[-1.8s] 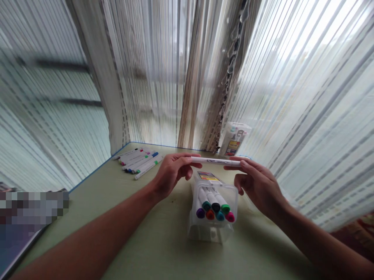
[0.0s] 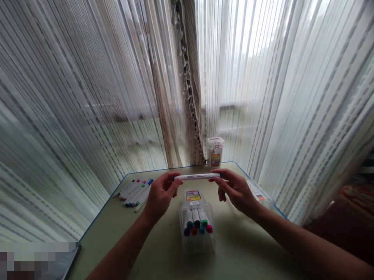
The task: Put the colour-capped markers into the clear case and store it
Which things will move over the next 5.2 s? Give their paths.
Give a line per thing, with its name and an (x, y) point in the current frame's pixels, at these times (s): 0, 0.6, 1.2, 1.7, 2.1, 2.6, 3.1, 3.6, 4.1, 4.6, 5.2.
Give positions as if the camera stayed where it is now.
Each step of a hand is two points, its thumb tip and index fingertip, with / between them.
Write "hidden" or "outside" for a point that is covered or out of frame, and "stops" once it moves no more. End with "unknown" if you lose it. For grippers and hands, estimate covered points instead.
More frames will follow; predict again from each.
white marker with blue cap: (198, 177) (194, 183) (193, 185) (195, 187) (194, 188) (195, 191) (197, 190) (196, 189) (196, 188) (197, 192) (197, 191)
left hand: (182, 181)/(182, 176) (178, 189)/(178, 184) (178, 193)/(177, 188) (180, 197)/(180, 192) (181, 197)/(181, 193) (183, 197)/(182, 195) (184, 197)/(184, 196) (179, 195)/(183, 192) (174, 190)/(181, 186) (182, 197)/(184, 195) (184, 197)/(185, 194)
right hand: (217, 180)/(212, 174) (213, 185)/(209, 179) (211, 190)/(209, 183) (211, 189)/(208, 182) (210, 192)/(208, 185) (206, 193)/(210, 192) (208, 195)/(212, 191) (210, 191)/(209, 186) (214, 184)/(210, 182) (210, 192)/(210, 187) (209, 193)/(210, 188)

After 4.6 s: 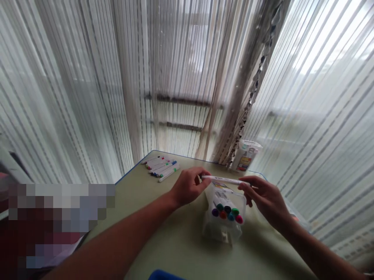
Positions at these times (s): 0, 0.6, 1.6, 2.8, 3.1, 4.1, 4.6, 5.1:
left hand: (210, 179)/(210, 179) (213, 180)/(211, 179) (211, 178)/(211, 176) (205, 170)/(210, 171) (211, 175)/(209, 175) (208, 172)/(209, 174) (213, 177)/(210, 175) (206, 169)/(209, 169)
right hand: (239, 185)/(238, 182) (240, 184)/(239, 182) (247, 178)/(243, 176) (250, 177)/(242, 175) (243, 181)/(240, 179) (245, 179)/(240, 179) (240, 183)/(239, 181) (246, 180)/(240, 177)

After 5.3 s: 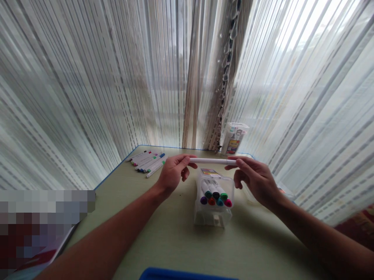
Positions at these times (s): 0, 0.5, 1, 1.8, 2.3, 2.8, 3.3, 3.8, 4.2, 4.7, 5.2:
left hand: (191, 158)/(197, 158) (198, 162)/(198, 160) (204, 169)/(198, 166) (194, 159)/(198, 159) (203, 169)/(197, 169) (200, 166)/(198, 167) (194, 159)/(198, 158) (192, 157)/(197, 158) (190, 157)/(196, 158) (200, 164)/(198, 164) (202, 165)/(200, 166)
right hand: (238, 161)/(229, 159) (237, 160)/(230, 161) (227, 172)/(229, 168) (237, 161)/(228, 157) (228, 171)/(229, 167) (226, 172)/(229, 170) (233, 165)/(228, 166) (237, 161)/(229, 163) (239, 161)/(229, 162) (230, 167)/(228, 164) (229, 166)/(225, 169)

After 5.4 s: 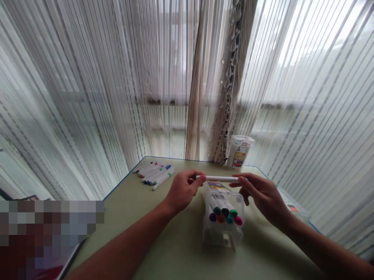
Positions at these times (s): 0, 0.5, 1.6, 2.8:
white marker with blue cap: (221, 179) (222, 175) (221, 175) (205, 167)
left hand: (208, 177)/(207, 178) (203, 171)/(206, 171) (201, 173)/(213, 167) (187, 165)/(189, 164)
right hand: (238, 179)/(233, 180) (243, 176)/(234, 175) (234, 188)/(231, 181) (239, 182)/(235, 171)

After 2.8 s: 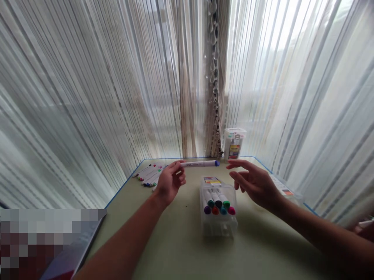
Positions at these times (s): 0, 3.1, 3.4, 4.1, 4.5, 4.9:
white marker with blue cap: (199, 164) hidden (218, 199) (212, 195) stops
left hand: (182, 164)/(184, 163) (202, 180)/(208, 180) stops

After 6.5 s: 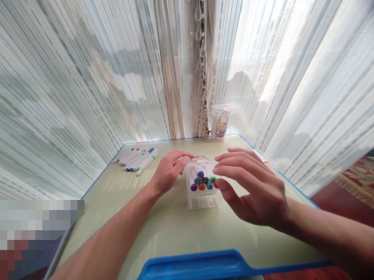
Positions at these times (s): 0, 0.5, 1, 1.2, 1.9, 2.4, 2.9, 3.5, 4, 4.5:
white marker with blue cap: (200, 171) (200, 171) (197, 162) (193, 157) (188, 154) (199, 159) hidden hidden hidden hidden
clear plastic marker case with hinged lid: (202, 179) (203, 178) (202, 169) (199, 164) (194, 158) (203, 160) (203, 165) (208, 154) (208, 155) (184, 156)
left hand: (189, 157)/(195, 160) (188, 163)/(198, 153) (187, 152)/(196, 152) (182, 149)/(192, 148) (175, 145)/(184, 146) (188, 154)/(191, 148) (201, 166)/(196, 152) (210, 172)/(198, 149) (208, 172)/(196, 141) (198, 158)/(182, 148)
right hand: (222, 180)/(215, 179) (221, 208)/(205, 149) (215, 191)/(205, 150) (215, 180)/(204, 152) (215, 169)/(208, 149) (210, 162)/(203, 156) (210, 168)/(199, 153) (219, 148)/(208, 145) (220, 140)/(205, 142) (182, 125)/(178, 126)

